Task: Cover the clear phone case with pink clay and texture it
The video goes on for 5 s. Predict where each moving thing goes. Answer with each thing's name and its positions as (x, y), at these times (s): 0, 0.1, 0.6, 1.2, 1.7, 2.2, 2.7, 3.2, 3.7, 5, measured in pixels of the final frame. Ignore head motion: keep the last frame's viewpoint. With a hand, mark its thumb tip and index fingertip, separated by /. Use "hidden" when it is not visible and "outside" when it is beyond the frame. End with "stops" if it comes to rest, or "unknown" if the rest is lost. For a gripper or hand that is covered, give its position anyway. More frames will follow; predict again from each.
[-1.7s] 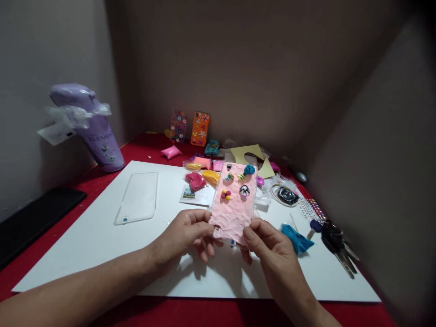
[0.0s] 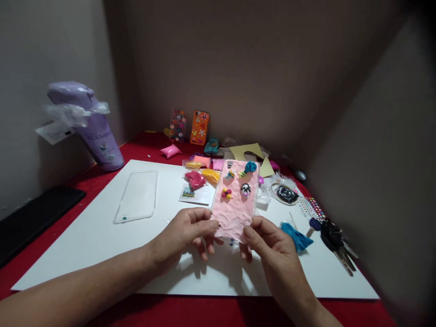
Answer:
right hand: (245, 228)/(247, 231) (244, 227)/(246, 230) (244, 230)/(246, 236) (243, 236)/(243, 244) (242, 237)/(241, 246) (239, 243)/(240, 249) (238, 246)/(237, 250) (234, 252)/(232, 256) (239, 233)/(244, 247) (243, 225)/(246, 230)

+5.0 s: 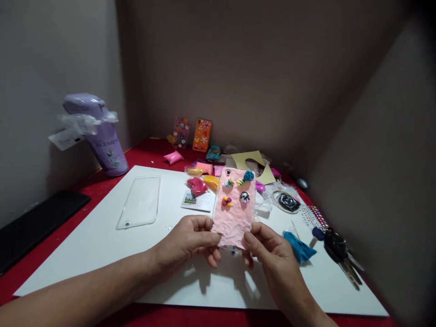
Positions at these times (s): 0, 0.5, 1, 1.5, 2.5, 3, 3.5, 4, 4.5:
left hand: (226, 237)/(221, 240) (224, 233)/(218, 237) (224, 240)/(220, 240) (228, 250)/(223, 240) (223, 236)/(223, 239) (225, 237)/(219, 242) (224, 239)/(223, 243) (225, 233)/(222, 244) (226, 243)/(220, 243)

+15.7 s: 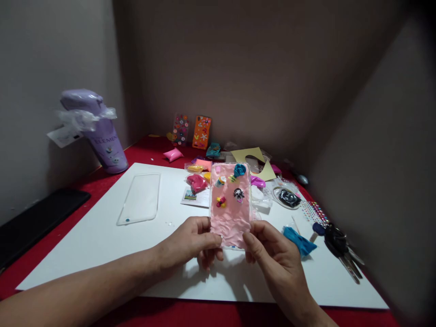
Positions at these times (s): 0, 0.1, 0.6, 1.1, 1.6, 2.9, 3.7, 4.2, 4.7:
right hand: (246, 235)/(243, 239) (246, 235)/(243, 239) (245, 240)/(243, 246) (244, 242)/(242, 247) (244, 243)/(242, 249) (245, 228)/(246, 236) stops

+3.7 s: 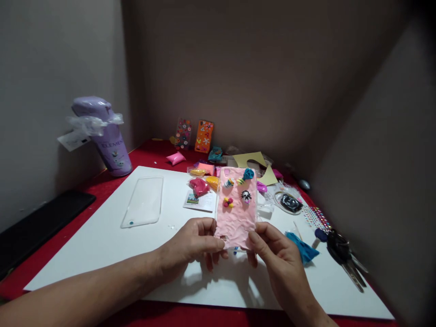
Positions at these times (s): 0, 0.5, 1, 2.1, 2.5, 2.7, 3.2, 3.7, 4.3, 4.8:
phone case covered in pink clay with charms: (236, 208) (235, 208) (236, 208) (235, 208) (235, 206) (234, 207) (235, 207) (226, 203) (228, 201) (232, 203)
left hand: (228, 245)/(228, 244) (232, 247)/(230, 243) (228, 241)/(228, 242) (232, 241)/(229, 242) (233, 242)/(230, 240) (232, 240)/(229, 241) (227, 219)/(231, 237) (222, 216)/(231, 227) (224, 222)/(226, 231) (227, 219)/(233, 228)
right hand: (251, 233)/(249, 239) (249, 235)/(248, 240) (251, 234)/(249, 240) (249, 231)/(249, 240) (249, 229)/(250, 239) (247, 231)/(249, 240) (249, 224)/(246, 233) (246, 247)/(233, 236) (237, 252)/(222, 231) (240, 253)/(226, 238)

